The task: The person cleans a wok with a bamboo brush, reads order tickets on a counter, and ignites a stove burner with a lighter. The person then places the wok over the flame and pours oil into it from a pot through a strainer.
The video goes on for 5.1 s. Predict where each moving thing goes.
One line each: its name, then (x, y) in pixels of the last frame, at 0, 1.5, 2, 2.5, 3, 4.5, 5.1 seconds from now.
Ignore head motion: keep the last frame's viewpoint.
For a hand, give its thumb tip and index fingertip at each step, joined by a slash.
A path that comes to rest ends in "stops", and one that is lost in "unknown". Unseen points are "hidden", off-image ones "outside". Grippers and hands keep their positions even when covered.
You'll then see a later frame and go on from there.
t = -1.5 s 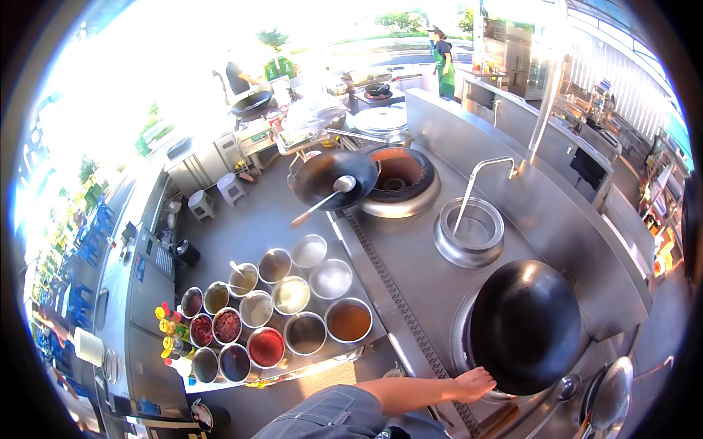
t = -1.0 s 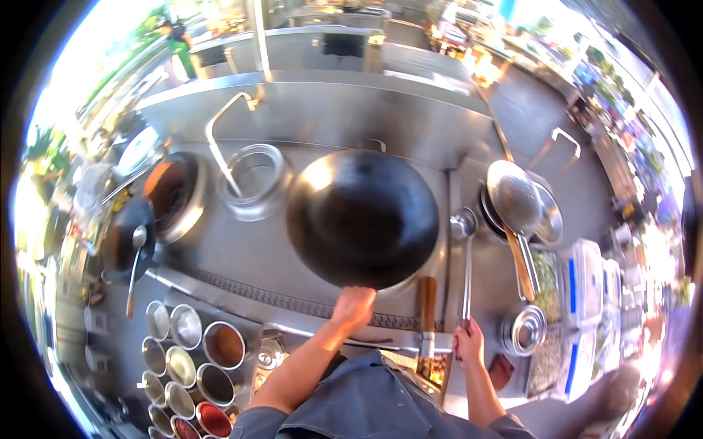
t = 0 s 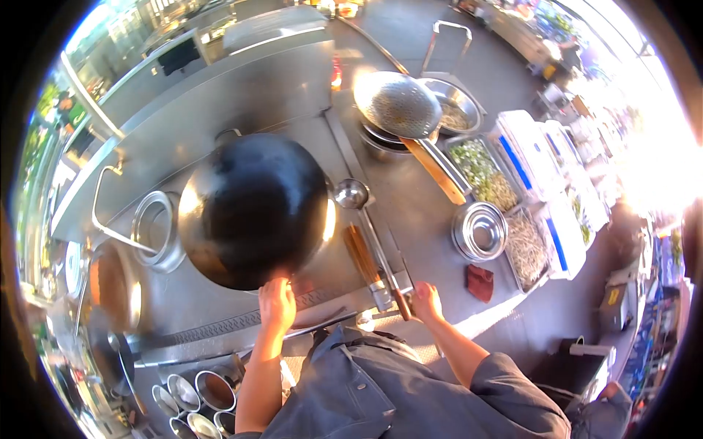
large black wok: (255, 212) (231, 227) stops
dark red cloth: (479, 282) (330, 291) (307, 285) (325, 307) (322, 310) (277, 286) (285, 282)
left hand: (288, 290)/(288, 283) (310, 322)/(316, 303) (288, 320)/(281, 310) (275, 326)/(275, 298) (278, 328)/(291, 322) (259, 278)/(268, 291) (272, 281)/(269, 278)
right hand: (415, 294)/(419, 286) (343, 315)/(335, 302) (322, 310)/(313, 305) (309, 323)/(305, 301) (294, 308)/(289, 295) (354, 295)/(346, 296) (355, 297)/(348, 296)

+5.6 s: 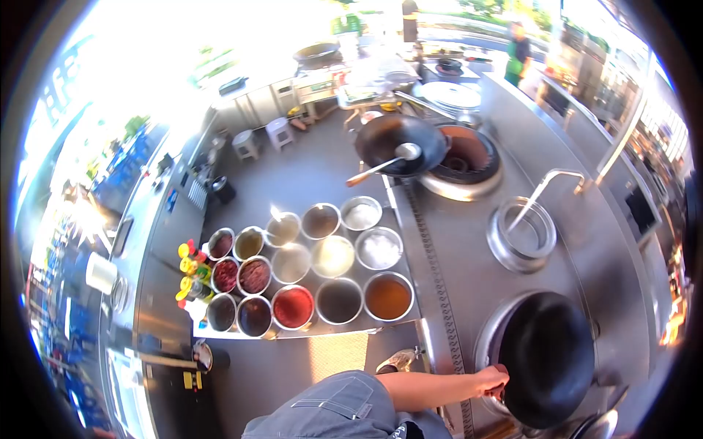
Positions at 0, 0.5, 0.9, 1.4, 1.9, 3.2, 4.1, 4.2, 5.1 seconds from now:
large black wok: (554, 345) (554, 338) (554, 333) (554, 323) (542, 247) (549, 328) (549, 355) (547, 354) (545, 350)
bamboo wok brush: (504, 438) (504, 438) (504, 438) (504, 438) (504, 438) (504, 438) outside outside (541, 361)
dark red cloth: (493, 381) (490, 374) (488, 368) (487, 347) (504, 280) (492, 348) (500, 388) (497, 386) (451, 353)

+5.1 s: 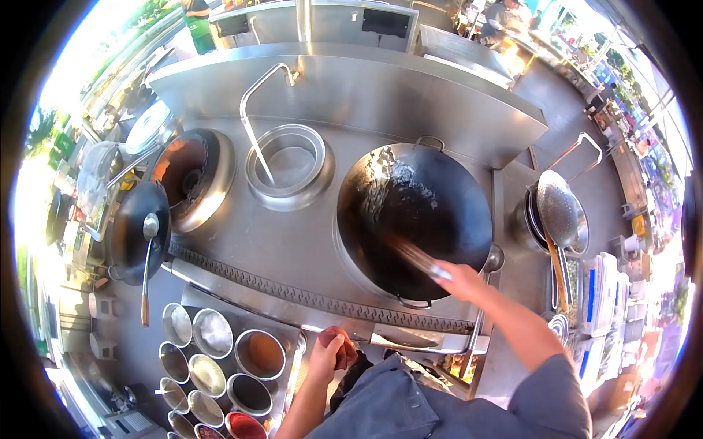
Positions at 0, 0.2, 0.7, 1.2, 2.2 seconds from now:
bamboo wok brush: (417, 258) (421, 202) (396, 226) (438, 216) (435, 232)
dark red cloth: (339, 347) (354, 342) (373, 337) (359, 340) (342, 343)
left hand: (342, 336)/(348, 342) (356, 330)/(362, 336) (373, 327)/(380, 332) (360, 330)/(368, 337) (344, 332)/(351, 337)
right hand: (439, 272)/(439, 253) (441, 233)/(440, 217) (422, 242)/(419, 230) (420, 260)/(421, 245) (452, 254)/(449, 232)

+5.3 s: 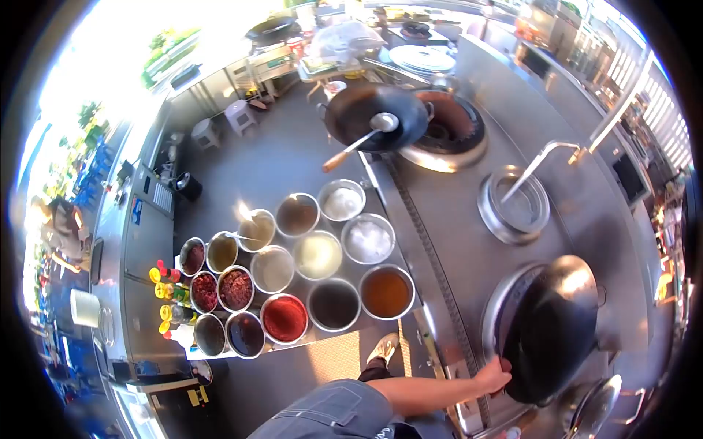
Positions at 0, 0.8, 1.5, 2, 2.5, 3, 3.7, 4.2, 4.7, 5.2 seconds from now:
large black wok: hidden (563, 368) (565, 379) (557, 362) (506, 402) (468, 417) hidden hidden hidden hidden
bamboo wok brush: hidden (495, 421) (492, 422) outside outside hidden hidden hidden hidden hidden
dark red cloth: hidden (491, 403) (488, 409) (483, 402) (422, 428) (381, 429) (176, 392) (128, 355) (110, 308) (108, 262)

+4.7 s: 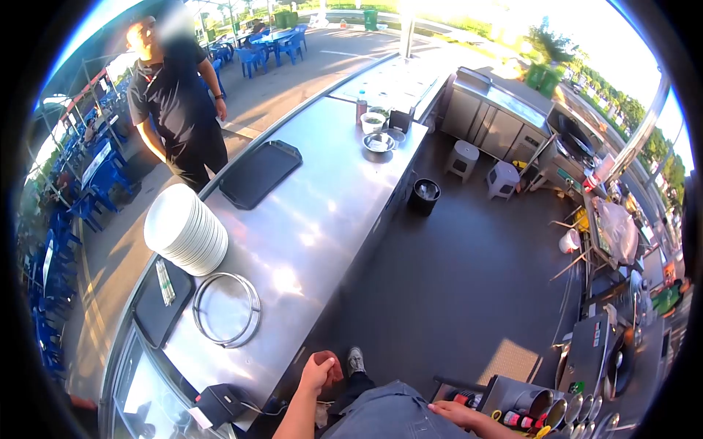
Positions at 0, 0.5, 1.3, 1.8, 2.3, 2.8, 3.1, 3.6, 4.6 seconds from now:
dark red cloth: (326, 365) (336, 246) (353, 205) (352, 208) (353, 203) (353, 202) (352, 203) (351, 205) hidden
pair of white order tickets: hidden hidden (403, 106) (399, 102) (393, 117) (390, 120) (376, 139) (365, 155) (363, 152)
left hand: (333, 360)/(336, 364) (342, 246)/(340, 246) (352, 203)/(344, 205) (352, 206)/(343, 208) (353, 201)/(345, 203) (353, 202)/(345, 203) (352, 202)/(345, 204) (351, 204)/(343, 206) (368, 166)/(355, 162)
right hand: (429, 407)/(429, 414) (446, 267)/(445, 271) (410, 114)/(418, 112) (403, 103)/(406, 95) (400, 119)/(396, 111) (397, 122)/(393, 114) (385, 139)/(378, 134) (376, 158)/(372, 152) (387, 148)/(386, 152)

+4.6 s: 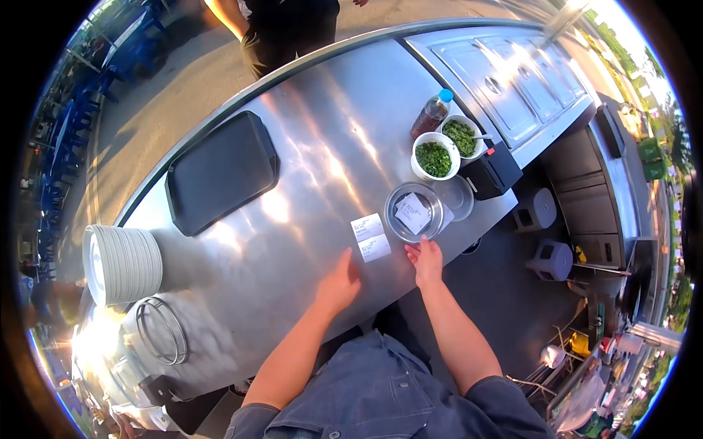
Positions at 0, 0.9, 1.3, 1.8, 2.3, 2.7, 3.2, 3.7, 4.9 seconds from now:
dark red cloth: hidden (373, 252) (365, 252) (358, 260) (375, 249) (352, 282) (334, 332) (318, 381) outside
pair of white order tickets: (370, 237) (371, 232) (372, 229) (372, 230) (378, 225) (379, 226) (379, 226) (379, 226) hidden
steel bowl holding paper slips: (413, 212) (394, 203) (394, 199) (393, 200) (397, 196) (397, 195) (397, 195) (397, 195) hidden
left hand: (356, 281)/(347, 251) (373, 259)/(361, 237) (372, 260)/(356, 238) (359, 265)/(346, 243) (380, 250)/(364, 233) (358, 278)/(342, 259) (338, 330)/(318, 316) (321, 379)/(304, 366) outside
right hand: (422, 238)/(419, 238) (411, 224)/(409, 221) (410, 218)/(409, 216) (409, 220)/(408, 220) (414, 213)/(412, 213) (444, 239)/(445, 236) (435, 247)/(436, 240) (383, 325)/(379, 319) outside

